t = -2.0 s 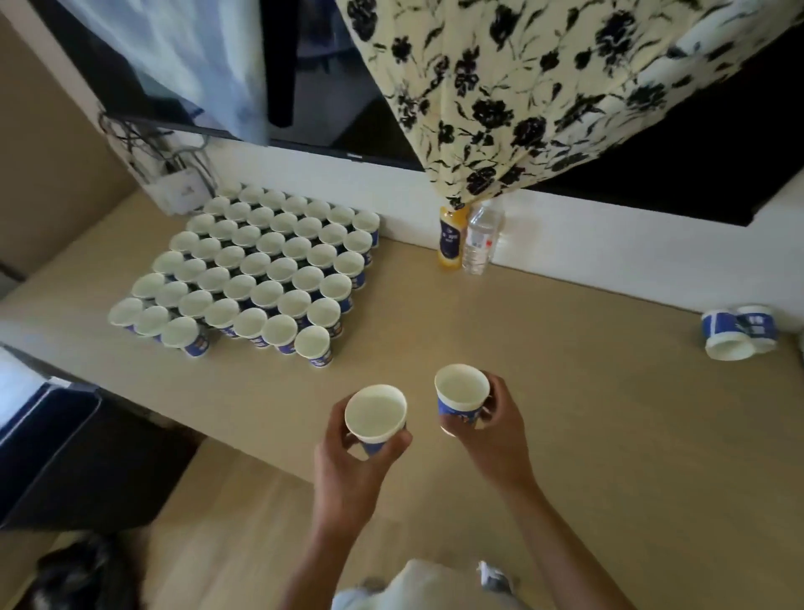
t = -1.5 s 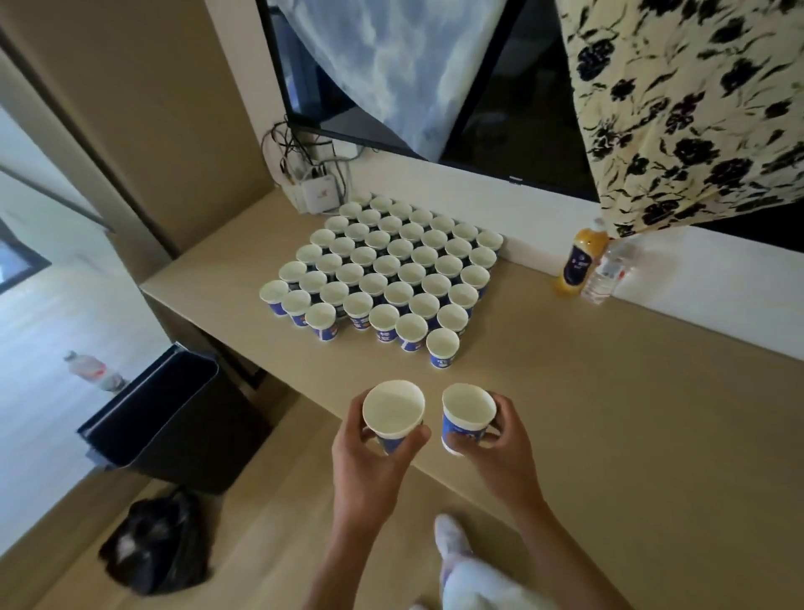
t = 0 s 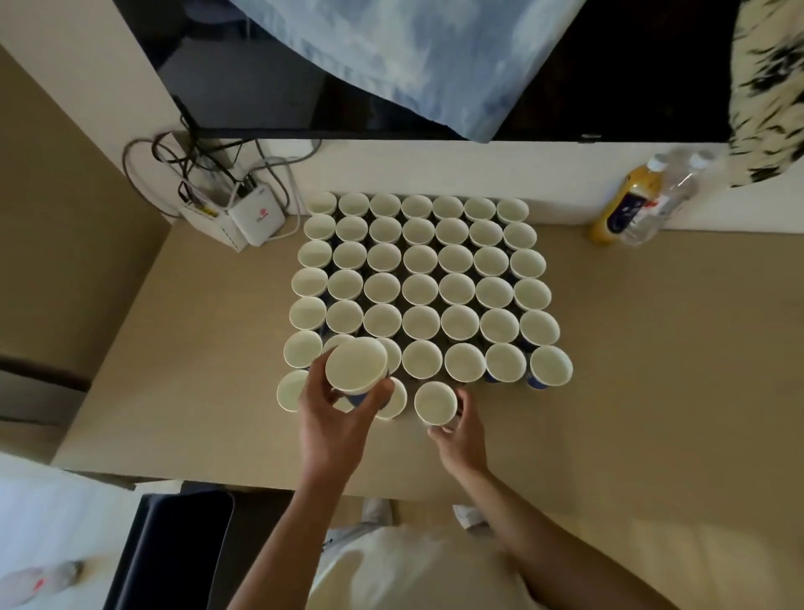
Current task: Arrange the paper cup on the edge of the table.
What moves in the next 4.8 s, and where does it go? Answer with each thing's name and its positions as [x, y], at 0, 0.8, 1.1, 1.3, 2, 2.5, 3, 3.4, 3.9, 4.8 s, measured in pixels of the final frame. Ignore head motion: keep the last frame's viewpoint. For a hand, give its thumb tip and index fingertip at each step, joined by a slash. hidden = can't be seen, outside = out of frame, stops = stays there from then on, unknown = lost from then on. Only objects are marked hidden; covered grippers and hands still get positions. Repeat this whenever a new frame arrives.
blue and white paper cup: [357, 369] [405, 358] [459, 365] [472, 379] [474, 408] stops
left hand: [388, 383]/[355, 351] [432, 381]/[398, 341] [478, 394]/[449, 342] [486, 410]/[464, 354] [427, 389]/[421, 373] [425, 394]/[420, 381] [513, 404]/[505, 380] [701, 460]/[676, 427] outside outside
right hand: [428, 429]/[449, 391] [457, 417]/[476, 385] [449, 416]/[471, 362] [454, 416]/[475, 367] [460, 433]/[477, 406] [466, 438]/[483, 402] [556, 412]/[594, 395] [734, 435]/[776, 421] outside outside

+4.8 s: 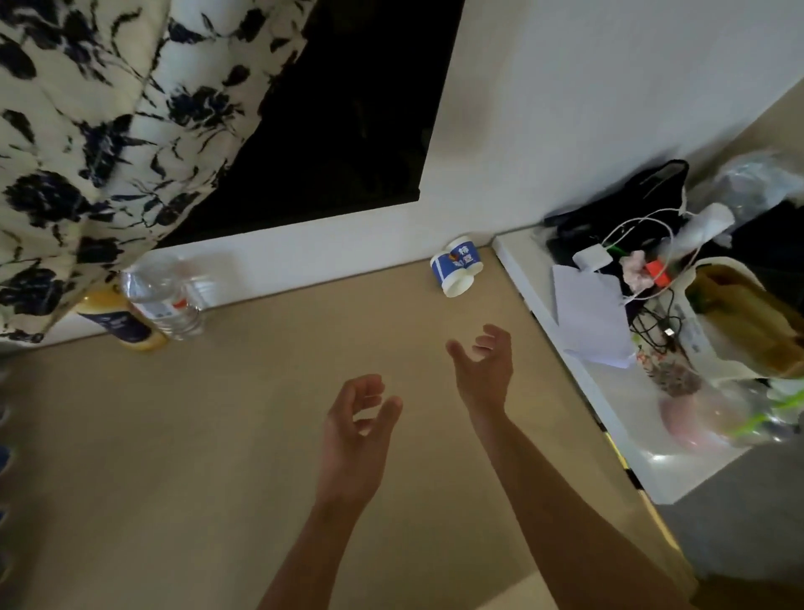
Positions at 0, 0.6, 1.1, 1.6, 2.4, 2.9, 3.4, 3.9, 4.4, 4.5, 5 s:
blue and white paper cup: [457, 282] [458, 279] [448, 304] [432, 391] outside outside outside outside outside outside outside
blue and white paper cup: [450, 272] [449, 269] [424, 306] [425, 428] outside outside hidden outside outside outside outside
left hand: [393, 397]/[383, 382] [415, 366]/[397, 358] [435, 380]/[407, 348] [463, 424]/[408, 382] outside outside outside outside outside outside outside
right hand: [448, 344]/[482, 330] [439, 283]/[474, 279] [436, 323]/[449, 299] [441, 408]/[402, 373] outside outside outside outside outside outside outside

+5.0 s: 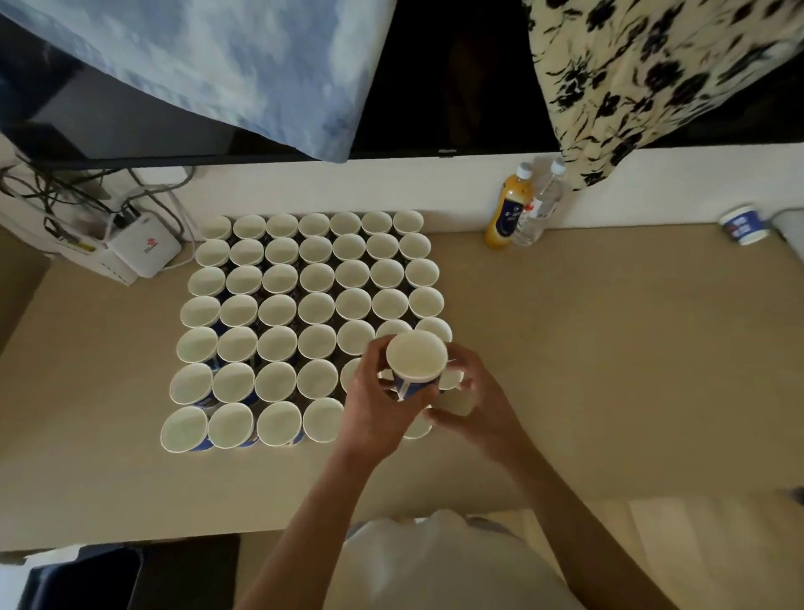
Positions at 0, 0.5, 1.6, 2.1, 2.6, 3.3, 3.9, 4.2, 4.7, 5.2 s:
blue and white paper cup: [416, 362] [480, 394] [454, 411] stops
blue and white paper cup: [744, 225] [744, 225] [744, 225] [744, 225] [744, 225] [744, 225] [744, 225] [744, 225] [736, 221] [766, 257]
left hand: [437, 387]/[405, 343] [425, 381]/[394, 345] [382, 402]/[361, 377] [461, 415]/[447, 388] [706, 428]/[692, 401] outside outside [803, 271]/[798, 260] outside/[778, 278] outside/[798, 297]
right hand: [425, 416]/[440, 355] [460, 425]/[476, 387] [448, 437]/[460, 404] [518, 427]/[549, 398] [746, 422]/[771, 402] outside outside [778, 228]/[788, 224] [732, 227]/[749, 220] [773, 278]/[764, 248]

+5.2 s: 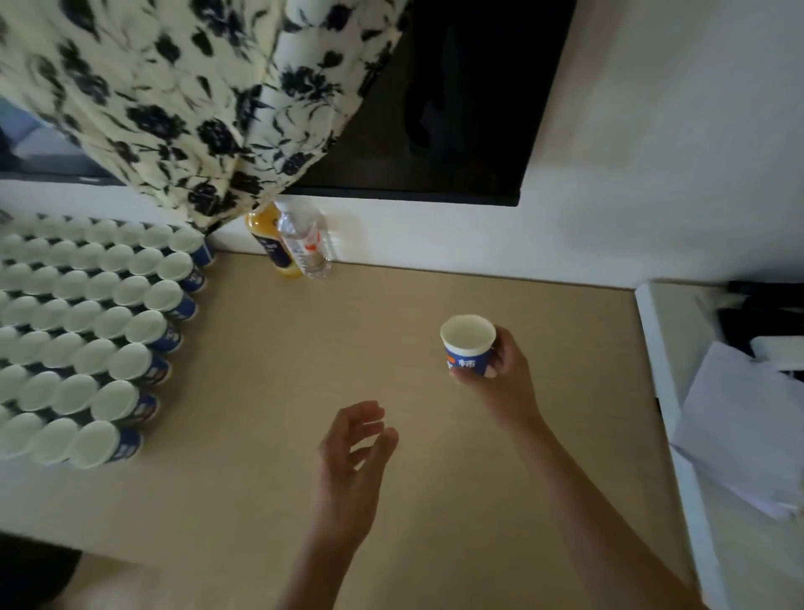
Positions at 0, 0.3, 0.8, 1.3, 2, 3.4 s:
blue and white paper cup: [467, 345] [279, 452] outside outside outside outside
left hand: [393, 433]/[384, 411] [213, 544]/[204, 495] outside outside outside outside
right hand: [451, 374]/[472, 332] [260, 504]/[280, 428] outside outside outside outside

